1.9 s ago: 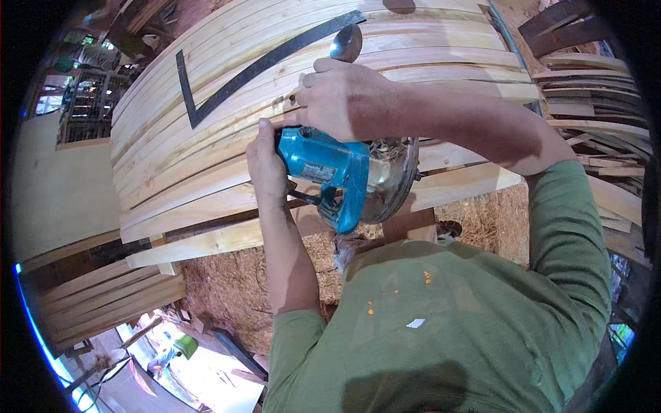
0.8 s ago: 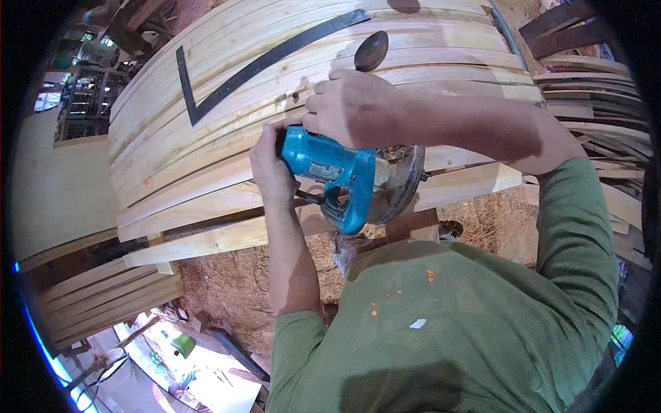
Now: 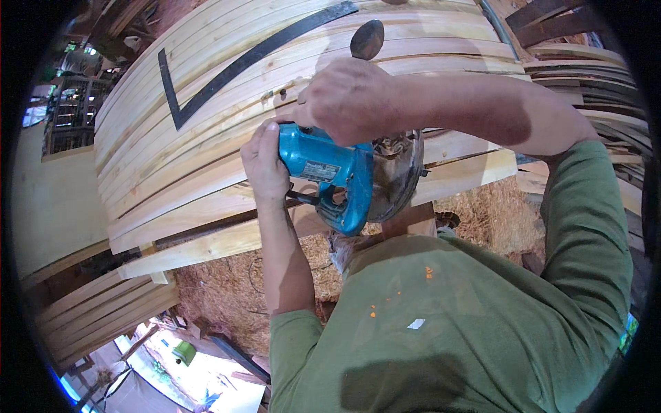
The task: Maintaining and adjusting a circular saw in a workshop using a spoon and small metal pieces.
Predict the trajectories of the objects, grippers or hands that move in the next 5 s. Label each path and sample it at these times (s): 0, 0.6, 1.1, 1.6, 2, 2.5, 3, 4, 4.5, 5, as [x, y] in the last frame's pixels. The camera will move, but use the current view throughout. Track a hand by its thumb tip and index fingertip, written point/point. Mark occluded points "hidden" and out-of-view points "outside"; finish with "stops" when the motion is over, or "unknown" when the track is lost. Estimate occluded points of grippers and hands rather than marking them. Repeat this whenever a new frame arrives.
metal spoon: [364, 50] [365, 50] [368, 52] [388, 25] [376, 51] [340, 40] [341, 40] [355, 43] [359, 45] [441, 54]
left hand: [270, 124]/[290, 121] [272, 124]/[291, 120] [270, 124]/[290, 119] [311, 118]/[297, 129] [257, 114]/[276, 112] [264, 122]/[290, 122] [267, 127]/[288, 121] [272, 129]/[292, 121] [274, 128]/[293, 117] [306, 118]/[303, 136]
right hand: [328, 121]/[318, 115] [332, 122]/[319, 116] [334, 122]/[316, 116] [350, 80]/[327, 74] [326, 114]/[298, 110] [321, 106]/[288, 113] [321, 110]/[307, 109] [334, 123]/[325, 117] [335, 124]/[323, 118] [359, 100]/[351, 90]

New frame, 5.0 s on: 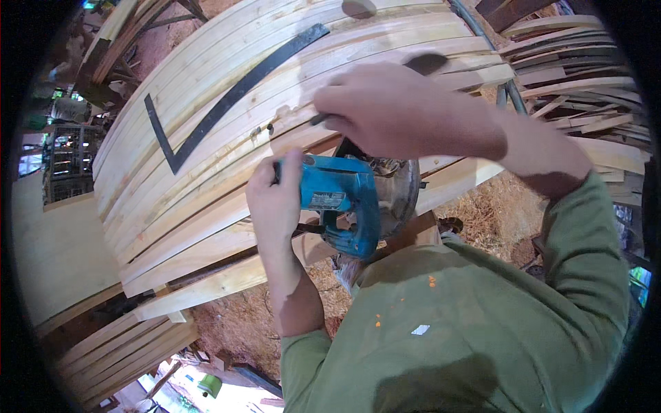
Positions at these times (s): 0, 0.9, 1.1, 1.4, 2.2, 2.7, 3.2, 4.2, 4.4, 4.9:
teal circular saw: [349, 196] [387, 172] [399, 177] [408, 185] [311, 205] [273, 200] [274, 206] [261, 214] [263, 212] [269, 213]
metal spoon: [415, 67] hidden hidden hidden hidden hidden [384, 235] [233, 290] stops
small metal piece (carbon brush with spring): [270, 128] [270, 128] [270, 128] [270, 128] [270, 128] [270, 128] [270, 128] [270, 128] [260, 126] [295, 122]
left hand: [295, 151]/[296, 167] [360, 129]/[364, 120] [401, 132]/[409, 120] [451, 177]/[451, 171] [261, 184]/[291, 171] [203, 208]/[220, 186] [219, 194]/[228, 184] [234, 213]/[240, 224] [235, 215]/[240, 225] [237, 207]/[238, 204]
right hand: [342, 127]/[333, 119] [403, 188]/[408, 182] [425, 185]/[423, 179] [431, 191]/[425, 190] [338, 151]/[334, 158] [281, 148]/[292, 158] [367, 132]/[367, 126] [284, 96]/[282, 89] [270, 123]/[270, 121] [306, 113]/[302, 126]

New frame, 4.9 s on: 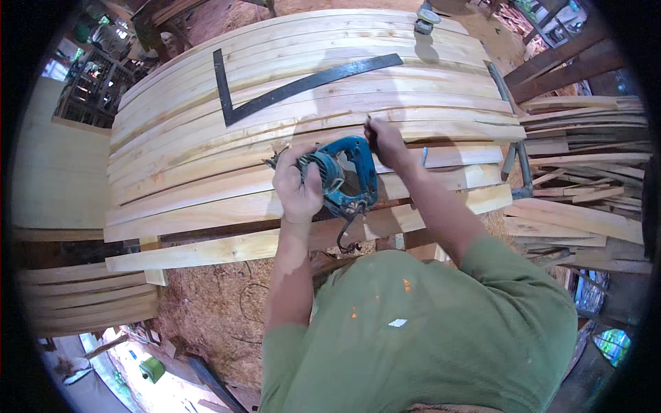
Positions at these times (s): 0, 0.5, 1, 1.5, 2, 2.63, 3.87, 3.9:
teal circular saw: [338, 178] [356, 173] [403, 176] [417, 183] [411, 198] [406, 197] [398, 193] [397, 193]
small metal piece (carbon brush with spring): [369, 119] [404, 130] [448, 132] [444, 133] [439, 152] [399, 140] [394, 147] [392, 146]
left hand: [311, 163]/[311, 162] [286, 146]/[305, 138] [349, 152]/[357, 155] [412, 214]/[406, 186] [409, 203]/[412, 177] [391, 138]/[394, 126] [378, 149]/[382, 133] [377, 149]/[381, 133]
right hand: [368, 119]/[362, 128] [400, 133]/[387, 142] [448, 135]/[436, 139] [441, 137]/[431, 141] [438, 159]/[434, 158] [413, 164]/[417, 150] [402, 155]/[404, 144] [401, 155]/[404, 145]

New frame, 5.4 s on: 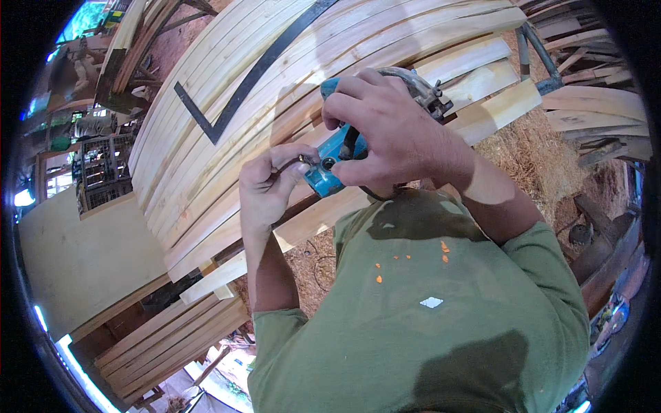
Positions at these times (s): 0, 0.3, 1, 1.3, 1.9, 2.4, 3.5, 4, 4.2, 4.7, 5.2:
small metal piece (carbon brush with spring): [308, 160] [310, 158] [320, 165] [319, 165] hidden hidden [325, 162] [326, 162] [327, 162] hidden hidden
left hand: [305, 166]/[307, 152] [307, 165]/[308, 149] [316, 171]/[319, 162] [308, 173]/[308, 170] [314, 169]/[314, 167] [315, 176]/[325, 167] [317, 169]/[317, 161] [318, 173]/[317, 168] [320, 169]/[305, 168] [330, 157]/[329, 138] [322, 152]/[321, 119]

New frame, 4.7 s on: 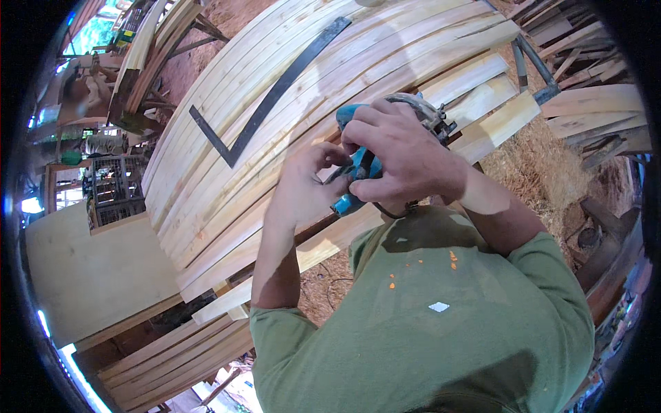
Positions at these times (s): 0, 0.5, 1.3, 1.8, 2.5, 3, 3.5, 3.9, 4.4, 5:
teal circular saw: [372, 163] [373, 163] [383, 156] [383, 155] [400, 146] [400, 133] [405, 139] [409, 149] [407, 157] [404, 156]
left hand: [347, 179]/[346, 161] [339, 175]/[337, 143] [350, 190]/[341, 176] [352, 184]/[345, 173] [351, 176]/[334, 157] [325, 147]/[322, 140] [359, 158]/[348, 145] [375, 156]/[366, 146] [366, 155]/[359, 147] [356, 142]/[348, 134]
right hand: [362, 185]/[358, 149] [358, 183]/[357, 148] [356, 203]/[353, 165] [358, 200]/[355, 166] [368, 184]/[379, 148] [344, 169]/[358, 132] [370, 167]/[385, 139] [421, 111]/[412, 107] [361, 117]/[357, 104] [352, 123]/[349, 118]

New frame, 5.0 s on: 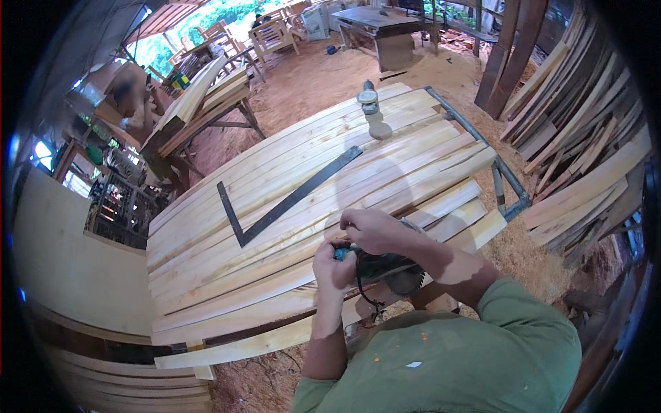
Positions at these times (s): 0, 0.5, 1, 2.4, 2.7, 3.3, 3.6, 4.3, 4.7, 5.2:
teal circular saw: [382, 264] [382, 257] [375, 261] [361, 263] [365, 262] [374, 265] [378, 263] [362, 262] stops
left hand: [347, 250]/[342, 242] [353, 249]/[350, 239] [342, 254]/[339, 245] [328, 263]/[326, 253] [332, 259]/[328, 252] [345, 255]/[336, 247] [349, 257]/[340, 249] [337, 258]/[327, 255] [340, 271]/[332, 264] [335, 274]/[336, 270]
right hand: [346, 234]/[345, 231] [350, 217]/[344, 215] [334, 226]/[329, 216] [324, 238]/[319, 232] [334, 246]/[334, 247] [345, 251]/[345, 247] [346, 249]/[347, 244] [356, 263]/[338, 254] stops

